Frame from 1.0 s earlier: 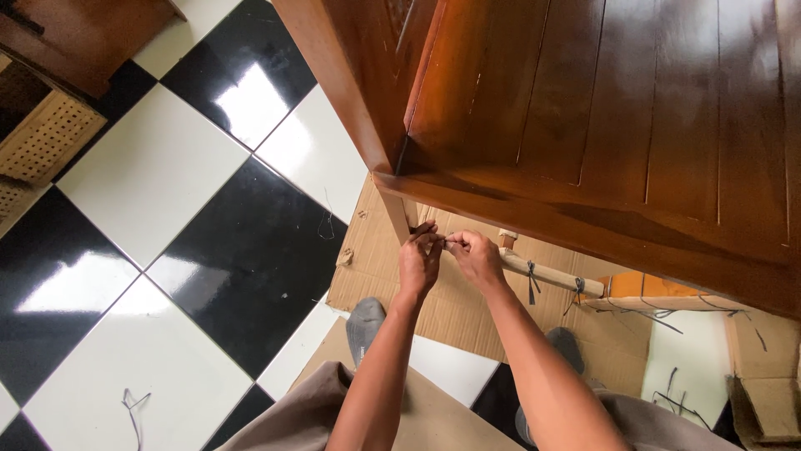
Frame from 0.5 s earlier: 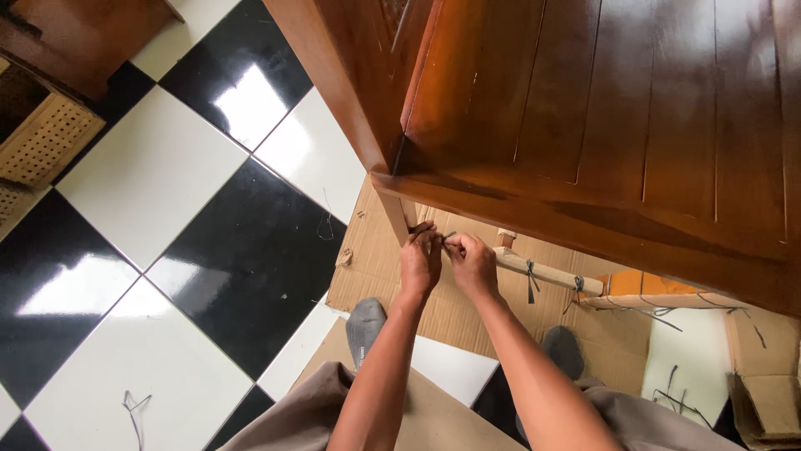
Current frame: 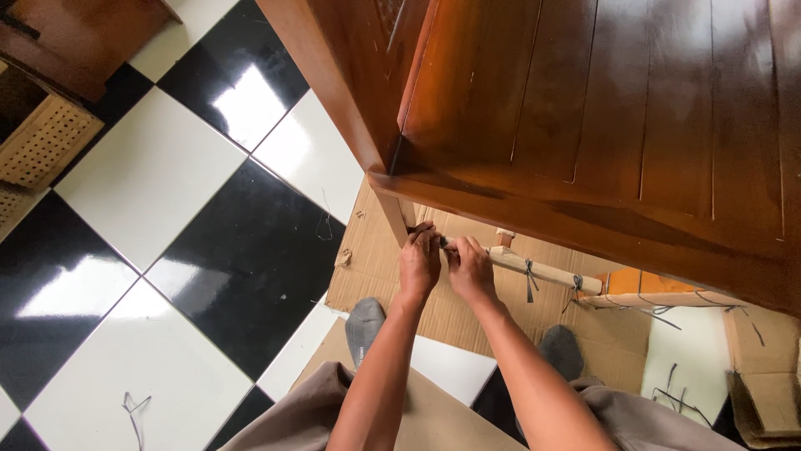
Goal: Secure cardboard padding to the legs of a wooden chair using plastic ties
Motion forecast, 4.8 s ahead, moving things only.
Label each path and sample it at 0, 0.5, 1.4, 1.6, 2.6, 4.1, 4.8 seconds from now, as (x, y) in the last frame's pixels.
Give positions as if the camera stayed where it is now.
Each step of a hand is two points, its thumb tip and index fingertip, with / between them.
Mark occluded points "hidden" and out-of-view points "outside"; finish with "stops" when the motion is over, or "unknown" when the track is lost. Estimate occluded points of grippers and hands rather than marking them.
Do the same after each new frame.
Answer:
wooden chair: (557, 110) (557, 110) (557, 110) (557, 110) (579, 101) (563, 74) (594, 104)
black plastic tie: (444, 243) (444, 245) (462, 254) stops
large flat cardboard mat: (453, 301) (453, 301) (453, 301) (453, 301) (453, 301) (531, 290) (536, 317)
left hand: (437, 240)/(439, 238) (438, 239)/(438, 239) (399, 224)/(406, 210) (372, 181)/(359, 174) (367, 161)/(390, 155) (423, 174)/(404, 150) (485, 231)/(444, 200)
right hand: (447, 252)/(448, 249) (445, 257)/(449, 256) (535, 247)/(535, 244) (633, 248)/(659, 234) (603, 238)/(666, 203) (609, 147)/(619, 97) (650, 157)/(772, 109)

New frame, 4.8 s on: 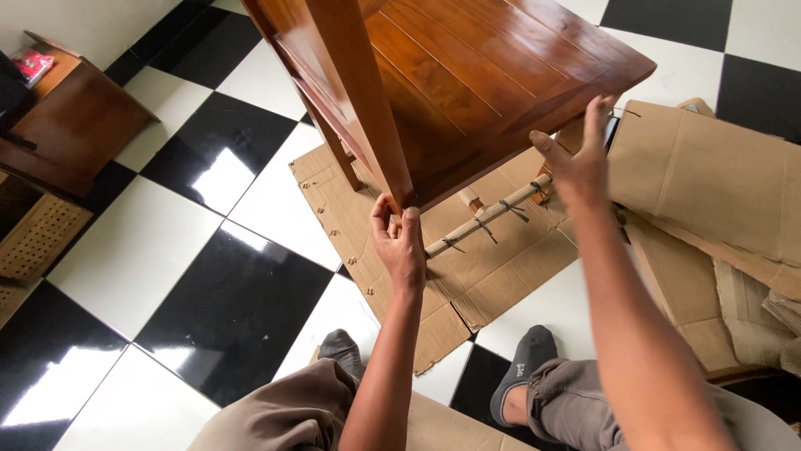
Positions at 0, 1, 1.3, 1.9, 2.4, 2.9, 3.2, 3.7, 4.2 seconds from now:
wooden chair: (438, 88) (474, 91) (514, 109) (439, 106) stops
large flat cardboard mat: (432, 232) (453, 225) (493, 248) (512, 334) stops
left hand: (420, 209)/(390, 194) (449, 211)/(417, 196) (477, 235)/(450, 219) (483, 308)/(474, 297) (494, 351)/(490, 346) (529, 368)/(528, 368) (554, 377)/(554, 382) (608, 369)/(604, 367) (555, 291)/(558, 285)
right hand: (527, 134)/(600, 88) (506, 166)/(559, 135) (545, 178)/(590, 148) (493, 305)/(493, 306) (488, 364)/(489, 363) (505, 366)/(504, 359) (536, 382)/(536, 378) (602, 385)/(599, 383) (661, 367)/(674, 365)

